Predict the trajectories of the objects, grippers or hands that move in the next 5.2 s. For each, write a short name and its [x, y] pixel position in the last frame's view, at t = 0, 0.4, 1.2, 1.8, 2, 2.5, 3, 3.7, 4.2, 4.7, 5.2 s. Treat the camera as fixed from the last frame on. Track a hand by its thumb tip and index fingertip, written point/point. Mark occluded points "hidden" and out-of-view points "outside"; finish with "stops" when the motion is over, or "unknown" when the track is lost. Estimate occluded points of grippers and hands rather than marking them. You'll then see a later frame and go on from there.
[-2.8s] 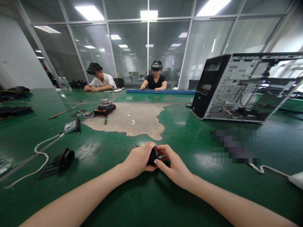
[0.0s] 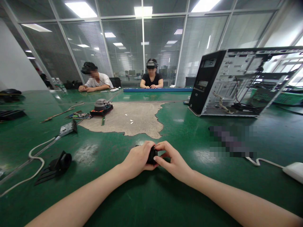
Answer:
left hand: [155, 164]/[156, 146] [154, 164]/[157, 147] [155, 164]/[156, 147] [155, 165]/[156, 147] [154, 165]/[156, 147] [154, 165]/[156, 147] [155, 165]/[156, 147] [156, 165]/[156, 147] [155, 165]/[157, 147] [155, 165]/[158, 143] [158, 166]/[156, 140]

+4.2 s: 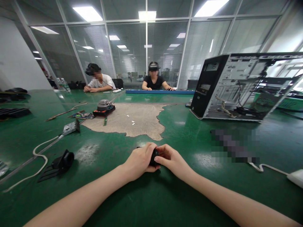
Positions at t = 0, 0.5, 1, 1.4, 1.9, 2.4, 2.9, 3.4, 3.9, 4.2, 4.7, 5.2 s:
left hand: [157, 166]/[158, 148] [156, 167]/[159, 145] [160, 168]/[158, 141] [160, 171]/[160, 143] [160, 168]/[163, 149] [157, 164]/[162, 150] [157, 165]/[161, 150] [156, 164]/[160, 147] stops

